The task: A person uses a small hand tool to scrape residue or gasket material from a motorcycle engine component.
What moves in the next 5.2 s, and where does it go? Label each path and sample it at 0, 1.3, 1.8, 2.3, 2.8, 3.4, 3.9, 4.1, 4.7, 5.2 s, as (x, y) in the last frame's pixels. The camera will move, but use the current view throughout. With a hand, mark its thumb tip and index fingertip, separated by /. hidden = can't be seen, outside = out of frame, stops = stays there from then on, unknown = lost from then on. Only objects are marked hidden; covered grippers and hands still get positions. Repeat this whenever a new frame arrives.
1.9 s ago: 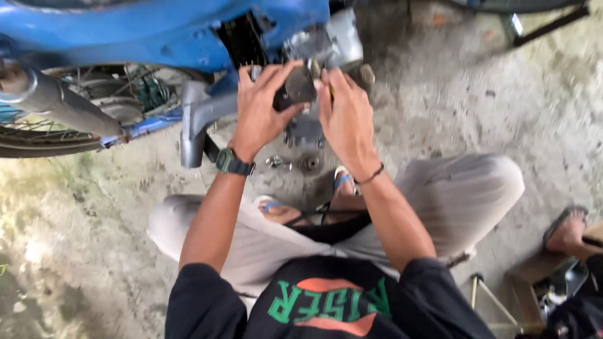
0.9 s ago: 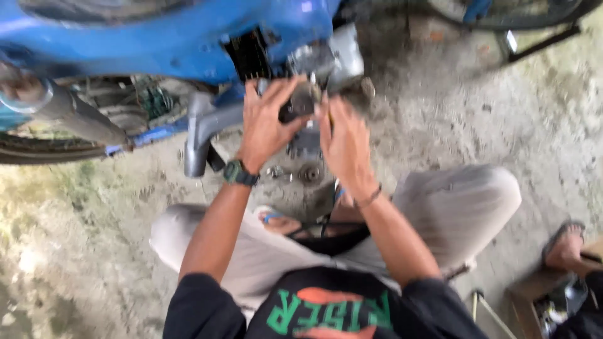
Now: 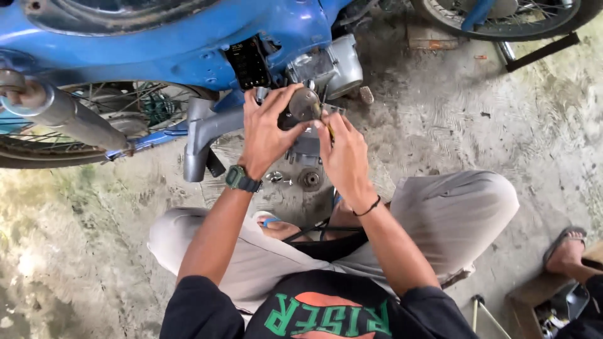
dark round engine piston: (302, 105) (301, 105) (301, 102) (299, 102) (294, 100) (294, 101) (292, 101) (291, 102) (292, 107) (296, 106)
yellow-handled wire brush: (331, 132) (330, 120) (328, 125) (339, 115) (335, 117) (325, 110) (325, 121) (307, 93) (304, 96) (322, 112)
left hand: (315, 124)/(303, 85) (313, 124)/(303, 84) (314, 120)/(301, 82) (314, 117)/(300, 81) (298, 99)/(295, 81) (308, 115)/(297, 76) (304, 122)/(296, 85) (303, 124)/(297, 86) (305, 122)/(295, 88) (313, 121)/(299, 87)
right hand: (316, 124)/(321, 131) (313, 108)/(322, 122) (312, 118)/(320, 123) (325, 102)/(327, 108) (321, 105)/(318, 108) (315, 101)/(319, 103) (310, 110)/(317, 110) (309, 98)/(315, 97) (303, 100)/(308, 103) (307, 101)/(312, 107)

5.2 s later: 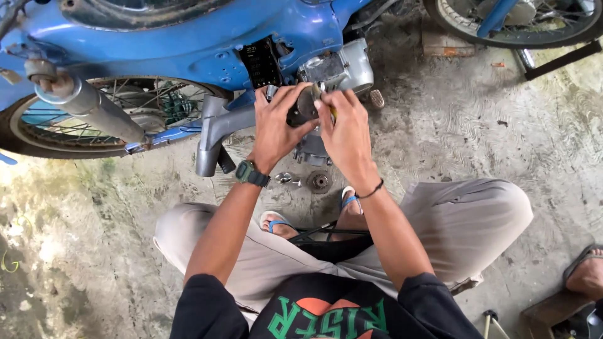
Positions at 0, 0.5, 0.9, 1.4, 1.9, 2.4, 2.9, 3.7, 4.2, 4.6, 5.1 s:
dark round engine piston: (307, 104) (317, 102) stops
yellow-handled wire brush: (333, 111) (343, 116) (346, 121) (357, 122) (359, 125) (355, 118) (357, 110) (361, 104) (360, 95) stops
left hand: (323, 120)/(310, 85) (328, 119)/(319, 80) (328, 121)/(323, 81) (331, 119)/(321, 78) (331, 118)/(322, 78) (330, 121)/(322, 80) (330, 122)/(320, 80) (327, 122)/(320, 81) (327, 121)/(317, 82) stops
right hand: (317, 100)/(323, 106) (328, 102)/(329, 108) (327, 105)/(330, 109) (344, 108)/(347, 106) (333, 105)/(338, 113) (335, 102)/(342, 105) (342, 98)/(346, 96) (341, 95)/(345, 102) (336, 86)/(340, 90) (338, 88)/(341, 91) (331, 84)/(338, 90)

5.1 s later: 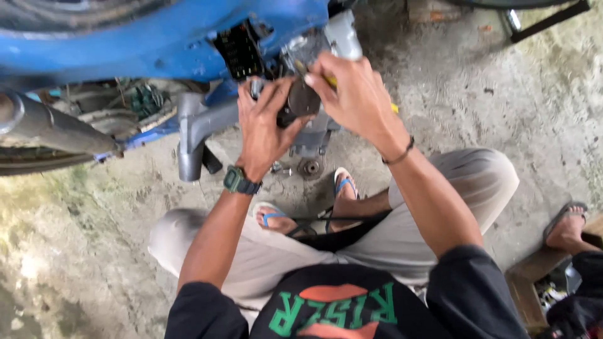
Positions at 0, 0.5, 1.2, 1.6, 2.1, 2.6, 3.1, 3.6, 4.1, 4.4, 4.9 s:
dark round engine piston: (302, 98) (300, 99) (299, 98) (295, 93) (285, 90) (298, 124) (233, 201) (178, 285) (171, 307) (169, 310) (178, 295)
yellow-handled wire brush: (343, 87) (348, 91) (344, 89) (334, 83) (331, 92) (345, 126) (285, 187) (200, 247) (192, 274) (178, 276) (193, 270)
left hand: (310, 118)/(298, 80) (308, 119)/(295, 79) (310, 119)/(295, 78) (306, 114)/(290, 73) (295, 111)/(281, 72) (314, 137)/(289, 96) (202, 217)/(223, 184) (159, 303)/(155, 292) (160, 324)/(160, 316) (160, 333)/(161, 322) (168, 317)/(170, 306)
right hand: (312, 78)/(321, 83) (322, 82)/(326, 87) (316, 80)/(323, 84) (307, 73)/(314, 76) (307, 81)/(310, 81) (316, 117)/(321, 116) (246, 194)/(252, 188) (166, 282)/(166, 272) (159, 311)/(172, 295) (170, 288)/(182, 282) (184, 288)/(199, 277)

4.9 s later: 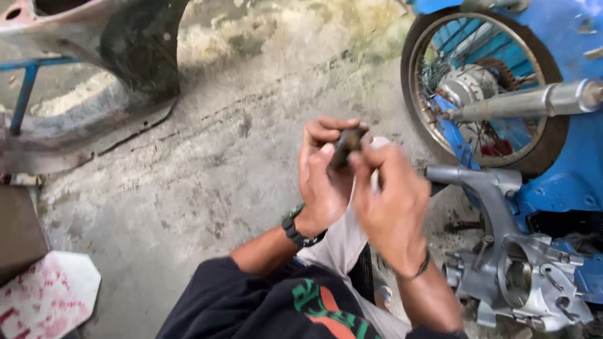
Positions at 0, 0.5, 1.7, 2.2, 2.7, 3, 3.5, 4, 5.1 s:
dark round engine piston: (346, 149) (415, 194) (490, 255) (475, 257) (472, 257) (482, 266) (471, 261) (478, 264) (479, 266)
yellow-handled wire brush: (371, 158) (436, 237) (503, 308) (487, 308) (500, 315) (474, 323) (502, 331) (473, 314) (485, 336)
left hand: (327, 144)/(332, 142) (401, 183)/(402, 185) (489, 242)/(493, 242) (474, 241)/(481, 243) (471, 242)/(471, 242) (478, 246)/(483, 253) (469, 244)/(472, 247) (475, 245)/(476, 250) (479, 246)/(491, 250)
right hand: (354, 153)/(361, 164) (421, 209)/(423, 213) (506, 274)/(493, 282) (486, 269)/(474, 275) (501, 278)/(495, 284) (471, 283)/(469, 282) (500, 288)/(491, 296) (475, 273)/(463, 278) (483, 298)/(470, 310)

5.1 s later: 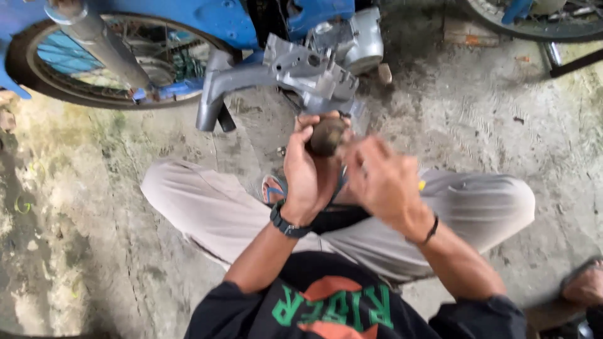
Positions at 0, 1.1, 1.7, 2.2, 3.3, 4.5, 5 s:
dark round engine piston: (326, 137) (321, 133) (319, 134) (323, 139) (325, 140) (321, 139) (310, 145)
yellow-handled wire brush: (375, 161) (369, 164) (366, 170) (389, 155) (366, 168) (356, 168) (355, 156)
left hand: (310, 129)/(315, 123) (304, 121)/(318, 111) (298, 121)/(310, 114) (302, 126)/(319, 115) (310, 126)/(331, 122) (304, 130)/(326, 127) (300, 133)/(321, 127)
right hand: (345, 149)/(354, 162) (334, 150)/(343, 159) (326, 161)/(338, 167) (352, 141)/(361, 151) (328, 160)/(337, 165) (319, 154)/(319, 156) (317, 145)/(321, 143)

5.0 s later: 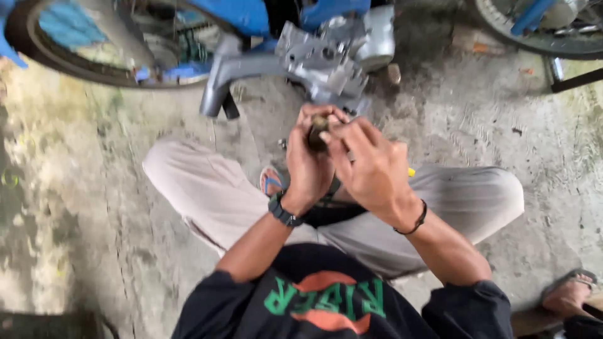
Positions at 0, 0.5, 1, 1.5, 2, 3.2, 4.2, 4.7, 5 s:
dark round engine piston: (318, 134) (318, 133) (319, 115) (315, 53) (315, 39) (328, 41) (319, 62) stops
yellow-handled wire brush: (364, 147) (357, 151) (448, 190) (431, 267) (375, 224) (367, 43) (340, 39) (367, 45) (376, 59)
left hand: (309, 121)/(330, 116) (307, 121)/(323, 117) (301, 104)/(320, 89) (315, 41)/(322, 37) (313, 24)/(319, 19) (317, 37)/(323, 18) (329, 89)/(311, 37) (328, 87)/(318, 42) (328, 89)/(320, 43)
right hand: (327, 134)/(330, 132) (323, 140)/(331, 151) (375, 181)/(386, 175) (295, 266)/(313, 272) (269, 248)/(276, 233) (340, 41)/(344, 36) (324, 46)/(334, 42) (350, 45)/(352, 42) (346, 58)/(357, 59)

